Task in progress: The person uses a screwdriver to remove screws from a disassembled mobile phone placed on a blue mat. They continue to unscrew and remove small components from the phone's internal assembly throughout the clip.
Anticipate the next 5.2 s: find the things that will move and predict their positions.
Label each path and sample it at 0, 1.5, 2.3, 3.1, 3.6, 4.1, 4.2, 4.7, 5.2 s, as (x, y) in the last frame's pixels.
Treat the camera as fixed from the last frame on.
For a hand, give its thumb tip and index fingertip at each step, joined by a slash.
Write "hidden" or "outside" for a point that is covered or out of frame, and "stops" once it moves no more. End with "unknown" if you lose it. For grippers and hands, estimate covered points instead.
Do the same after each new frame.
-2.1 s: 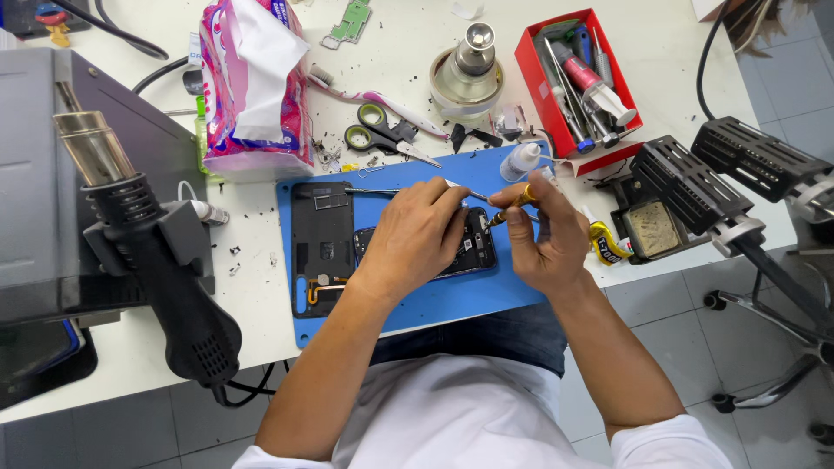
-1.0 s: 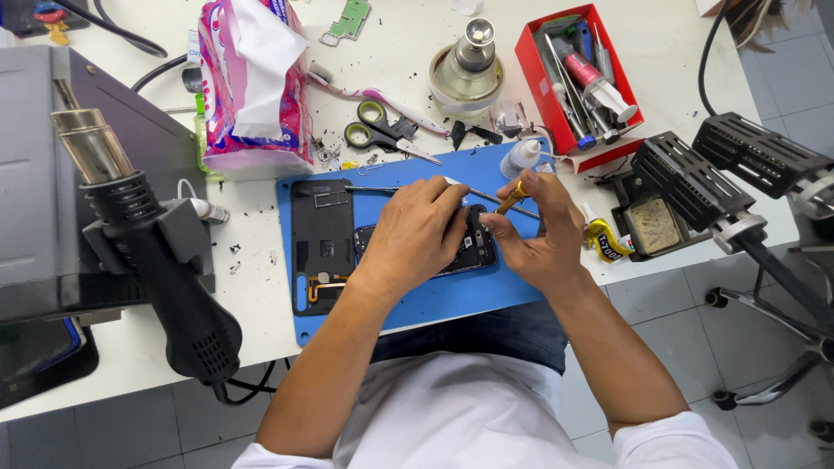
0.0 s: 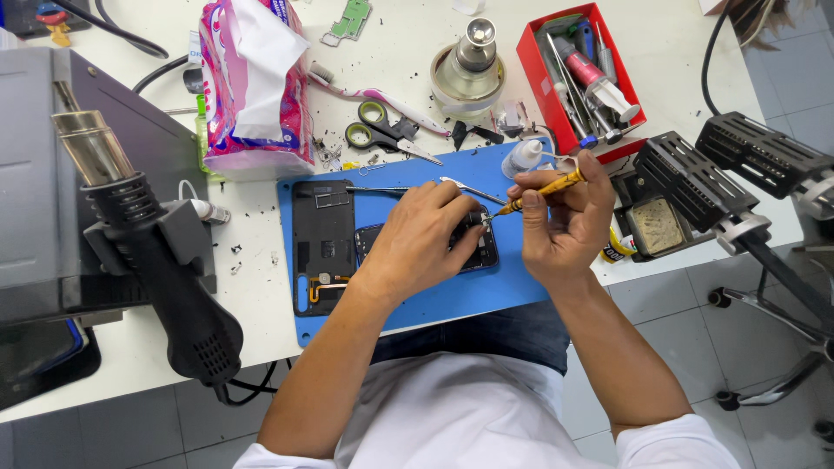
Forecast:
gold precision screwdriver: (537, 193) (522, 204) (517, 210) (518, 214) (517, 228) stops
left hand: (476, 227)/(477, 212) (464, 218)/(465, 212) (466, 216)/(465, 213) (465, 211)/(465, 203) (479, 236)/(490, 221) (508, 251)/(498, 226) (511, 257)/(500, 223) (457, 200)/(473, 187) (460, 202)/(472, 195)
right hand: (533, 191)/(586, 152) (516, 199)/(535, 168) (498, 214)/(520, 182) (507, 222)/(517, 188) (514, 227)/(524, 201) (510, 226)/(520, 202) (506, 232)/(519, 201) (507, 219)/(534, 187) (509, 227)/(529, 196)

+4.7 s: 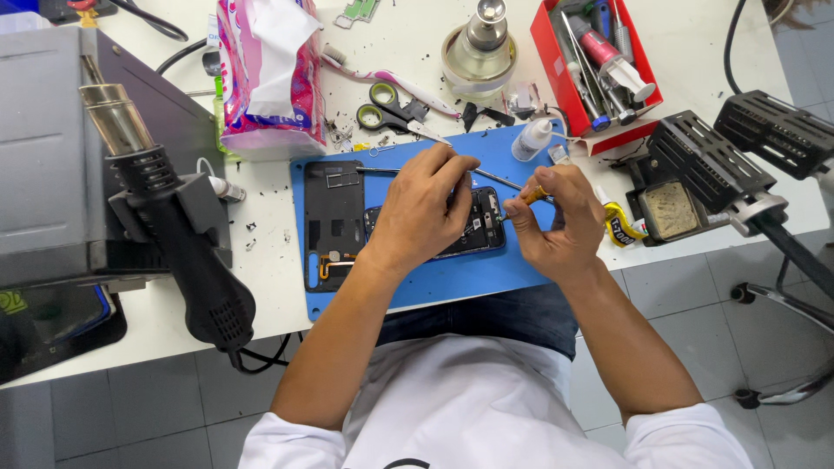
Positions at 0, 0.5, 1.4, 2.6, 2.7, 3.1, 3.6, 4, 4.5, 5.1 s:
gold precision screwdriver: (528, 197) (525, 202) (523, 193) (560, 177) (556, 178) (544, 179) (545, 178) (567, 169) (453, 174) (452, 176)
opened black phone: (435, 227) (435, 227) (435, 227) (435, 227) (435, 227) (435, 227) (434, 226) (469, 238) stops
left hand: (464, 178)/(480, 166) (467, 181)/(480, 174) (472, 183)/(480, 174) (486, 206)/(486, 202) (492, 204)/(489, 201) (483, 186)/(473, 185) (462, 259)/(455, 202) (504, 262)/(487, 202) (421, 185)/(430, 175) (425, 192)/(432, 184)
right hand: (514, 197)/(540, 164) (515, 205)/(534, 172) (513, 202)/(545, 162) (550, 178)/(637, 137) (542, 180)/(627, 136) (529, 184)/(610, 132) (528, 183)/(608, 131) (548, 173)/(648, 124) (442, 179)/(442, 132) (447, 178)/(450, 134)

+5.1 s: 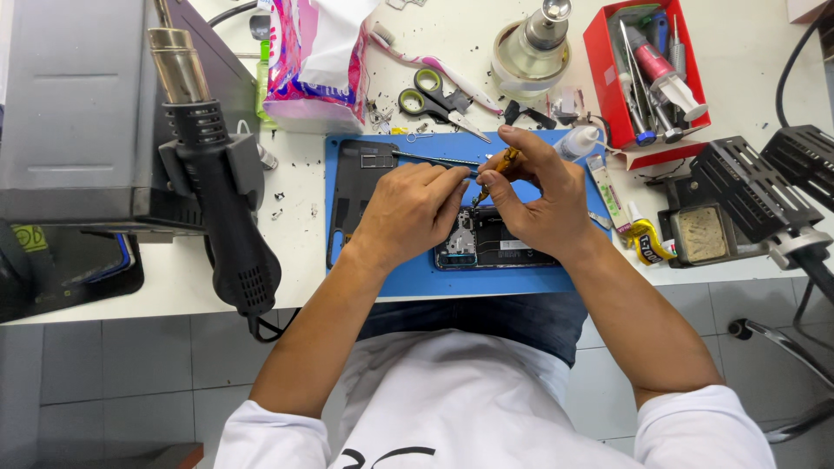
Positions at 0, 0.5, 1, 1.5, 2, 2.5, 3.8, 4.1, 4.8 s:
gold precision screwdriver: (496, 171) (492, 178) (499, 180) (492, 184) (493, 190) (492, 180) (489, 185) (494, 182) (493, 180)
left hand: (464, 184)/(471, 177) (462, 181)/(467, 176) (465, 181)/(466, 174) (467, 193)/(470, 186) (478, 204)/(471, 200) (463, 184)/(472, 176) (460, 180)/(457, 189) stops
right hand: (489, 172)/(502, 127) (472, 186)/(488, 145) (465, 186)/(495, 140) (473, 187)/(479, 154) (479, 193)/(479, 167) (479, 185)/(487, 145) (491, 182)/(484, 148) (483, 186)/(482, 151) (482, 191)/(487, 144)

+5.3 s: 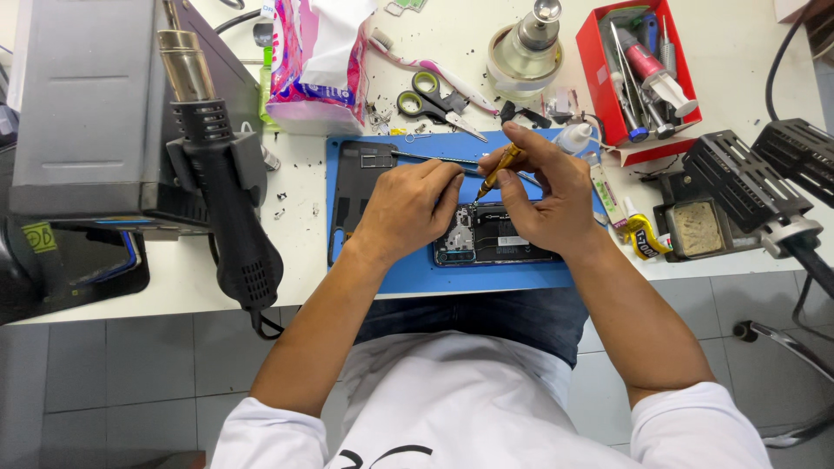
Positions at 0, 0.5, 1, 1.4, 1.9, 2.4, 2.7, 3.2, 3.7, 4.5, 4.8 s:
gold precision screwdriver: (499, 168) (495, 171) (495, 170) (497, 170) (492, 177) (489, 174) (505, 163) (526, 152) (499, 167) (485, 174) (480, 174)
left hand: (458, 177)/(461, 178) (459, 181)/(462, 177) (459, 182)/(461, 178) (457, 185)/(461, 178) (459, 183)/(461, 181) (460, 183)/(462, 178) (450, 180)/(468, 161) (464, 186)/(464, 186) (456, 167)/(460, 168) (448, 169)/(448, 174) (449, 171)/(450, 178)
right hand: (500, 170)/(506, 125) (495, 173)/(498, 130) (498, 171)/(501, 129) (500, 169)/(506, 125) (482, 183)/(485, 147) (484, 181)/(492, 132) (504, 169)/(524, 114) (524, 154)/(563, 103) (495, 172)/(512, 123) (482, 178)/(488, 134) (471, 181)/(480, 140)

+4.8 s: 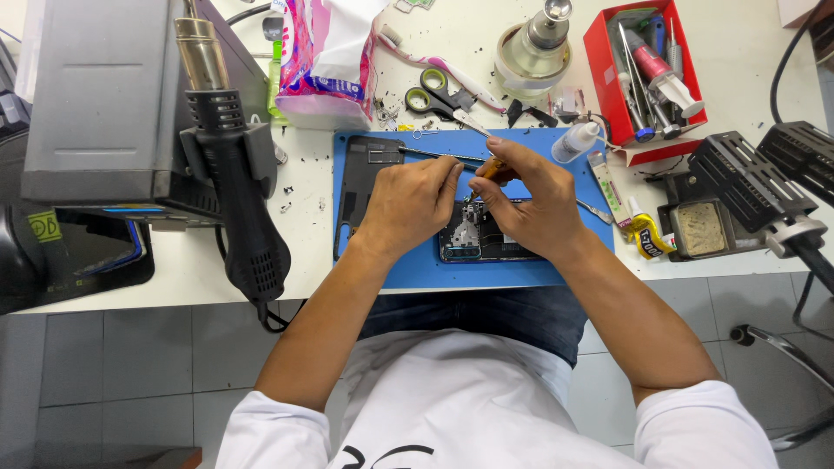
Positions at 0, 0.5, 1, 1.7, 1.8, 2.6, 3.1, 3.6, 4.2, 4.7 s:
gold precision screwdriver: (487, 171) (476, 180) (483, 181) (482, 178) (482, 181) (484, 179) (482, 173) (483, 177) (484, 172) (522, 150)
left hand: (456, 168)/(456, 175) (458, 171)/(458, 177) (460, 170)/(458, 179) (458, 171)/(457, 178) (459, 171)/(455, 179) (456, 162)/(452, 167) (456, 163)/(450, 169) (456, 165)/(452, 170) (457, 165)/(451, 169) (473, 186)/(470, 176)
right hand: (478, 178)/(489, 136) (470, 191)/(468, 162) (482, 182)/(482, 149) (476, 187)/(477, 149) (470, 195)/(476, 151) (479, 186)/(482, 146) (478, 183)/(479, 143) (481, 180)/(483, 137) (474, 185)/(482, 137) (511, 159)/(559, 102)

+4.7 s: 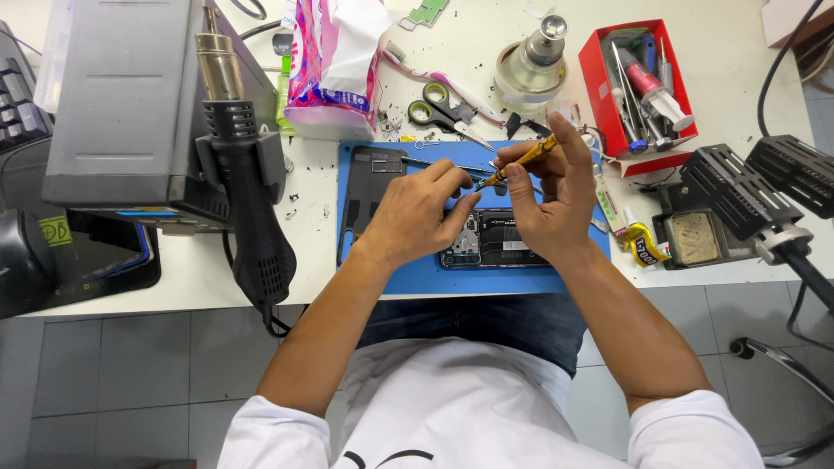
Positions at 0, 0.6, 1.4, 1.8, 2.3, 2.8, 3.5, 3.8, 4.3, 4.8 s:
gold precision screwdriver: (521, 160) (499, 177) (476, 184) (473, 184) (459, 181) (453, 189) (454, 191) (457, 187) (451, 190) hidden
left hand: (474, 195)/(471, 185) (468, 177)/(464, 181) (447, 177)/(442, 165) (448, 177)/(445, 178) (457, 193)/(476, 188) (462, 194)/(474, 201) (430, 218)/(436, 217) (431, 212)/(437, 216) (432, 208)/(435, 215) (435, 204)/(426, 215)
right hand: (511, 169)/(557, 116) (491, 182)/(509, 136) (466, 192)/(479, 151) (460, 191)/(477, 153) (462, 189)/(447, 151) (464, 209)/(441, 160) (444, 191)/(443, 160) (451, 189)/(448, 157) (450, 194)/(442, 168) (446, 201)/(429, 179)

